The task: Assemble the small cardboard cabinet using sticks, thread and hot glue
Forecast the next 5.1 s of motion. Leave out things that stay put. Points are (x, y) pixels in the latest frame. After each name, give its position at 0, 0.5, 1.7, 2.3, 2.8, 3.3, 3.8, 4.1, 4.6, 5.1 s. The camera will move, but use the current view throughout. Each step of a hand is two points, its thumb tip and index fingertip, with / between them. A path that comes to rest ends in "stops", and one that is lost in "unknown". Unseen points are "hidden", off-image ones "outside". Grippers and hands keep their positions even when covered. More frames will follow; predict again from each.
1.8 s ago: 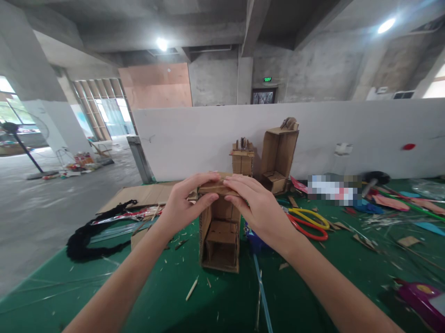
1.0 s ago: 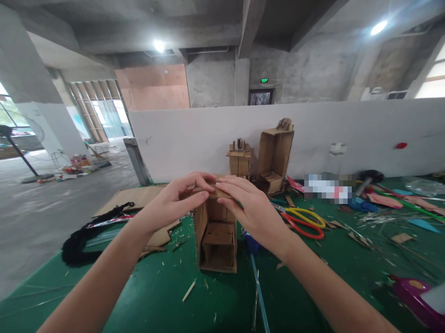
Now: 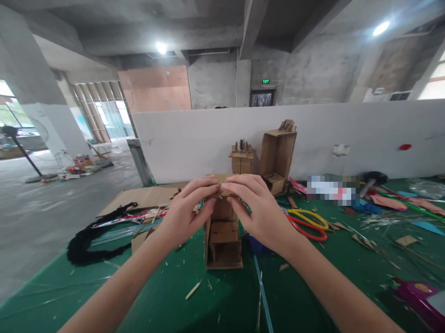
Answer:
open cardboard cabinet with inner box and threads: (222, 228) (228, 260) (239, 277) (237, 278) stops
left hand: (211, 201)/(222, 190) (217, 195)/(226, 189) (217, 213)/(220, 219) (218, 215)/(221, 220) (219, 214)/(222, 219) (218, 213)/(221, 219) (217, 213)/(219, 221) (217, 213)/(219, 221) (221, 210)/(221, 218) (219, 207)/(214, 214)
right hand: (232, 199)/(219, 189) (230, 193)/(219, 192) (222, 215)/(219, 219) (225, 216)/(219, 219) (223, 212)/(221, 215) (224, 212)/(222, 214) (225, 213)/(222, 216) (226, 214)/(221, 216) (232, 212)/(227, 207) (235, 219)/(236, 219)

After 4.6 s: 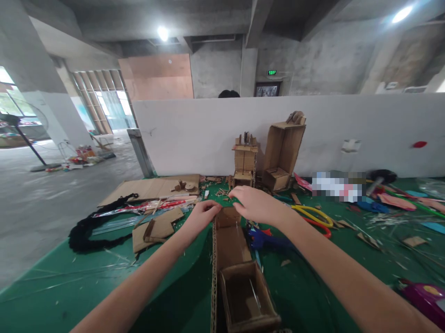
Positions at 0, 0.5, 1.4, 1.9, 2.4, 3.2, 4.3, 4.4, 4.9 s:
blue hot glue gun: (260, 239) (260, 239) (260, 239) (262, 240) (262, 241) (245, 241) stops
left hand: (222, 204)/(223, 213) (221, 201)/(216, 207) (224, 209)/(221, 213) (216, 208)/(219, 205) (217, 223)/(219, 208) stops
right hand: (234, 206)/(229, 201) (237, 213)/(237, 214) (252, 216)/(245, 208) (284, 242)/(270, 236) (265, 245)/(258, 229) (252, 239)/(251, 237) stops

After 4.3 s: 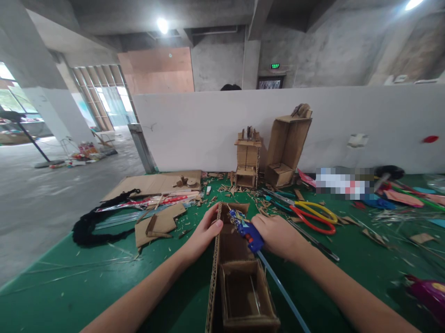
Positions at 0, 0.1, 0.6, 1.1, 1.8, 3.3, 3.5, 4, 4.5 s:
blue hot glue gun: (250, 234) (250, 234) (249, 235) (251, 237) (249, 237) (268, 241) (268, 233) (275, 216) (269, 207)
right hand: (256, 235)/(255, 230) (256, 236)/(255, 231) (257, 235)/(255, 232) (254, 240)/(252, 235) (252, 240)/(253, 235) (271, 245)/(272, 243) (265, 239)/(271, 242) (264, 224)/(282, 237) (257, 217)/(277, 226)

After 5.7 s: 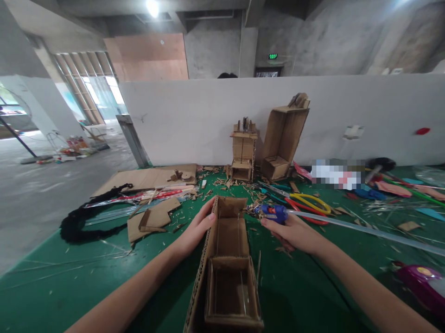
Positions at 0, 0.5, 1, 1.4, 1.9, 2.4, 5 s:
open cardboard cabinet with inner box and threads: (227, 264) (227, 264) (227, 264) (224, 263) (207, 257) (209, 258) (208, 212)
blue hot glue gun: (274, 214) (275, 214) (281, 211) (278, 219) (290, 233) (288, 232) (325, 203)
left hand: (215, 212)/(217, 197) (215, 212)/(217, 197) (214, 212)/(218, 197) (212, 212)/(215, 195) (197, 218)/(198, 175) (196, 226)/(200, 175) (205, 247)/(197, 214)
right hand: (261, 220)/(280, 236) (261, 220)/(282, 238) (266, 216)/(286, 235) (271, 223)/(279, 224) (278, 238)/(280, 236) (271, 237)/(277, 232) (287, 207)/(300, 243)

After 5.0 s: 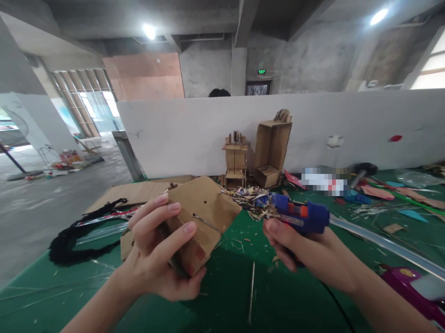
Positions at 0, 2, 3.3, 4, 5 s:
open cardboard cabinet with inner box and threads: (198, 227) (195, 226) (191, 223) (200, 201) (204, 199)
blue hot glue gun: (296, 215) (287, 214) (278, 202) (265, 182) (265, 184)
left hand: (196, 261)/(187, 230) (199, 259)/(181, 222) (203, 247)/(197, 203) (197, 217)/(201, 179) (188, 218)/(203, 181)
right hand: (263, 220)/(279, 252) (257, 221)/(276, 252) (258, 213)/(273, 245) (256, 186)/(263, 209) (257, 189)/(265, 212)

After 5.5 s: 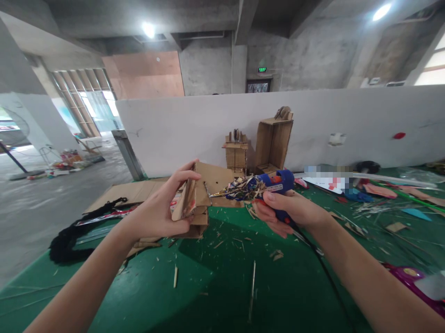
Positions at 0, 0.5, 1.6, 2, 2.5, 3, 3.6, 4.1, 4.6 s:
left hand: (190, 214)/(201, 179) (189, 220)/(203, 182) (183, 222)/(198, 181) (183, 221)/(198, 180) (187, 221)/(198, 179) (189, 224)/(203, 183) stops
right hand: (264, 194)/(273, 217) (259, 191)/(257, 214) (264, 196)/(270, 218) (263, 205)/(272, 224) (261, 201)/(269, 221) (254, 197)/(265, 218) (263, 203)/(271, 224) (264, 200)/(273, 221) (260, 205)/(277, 224)

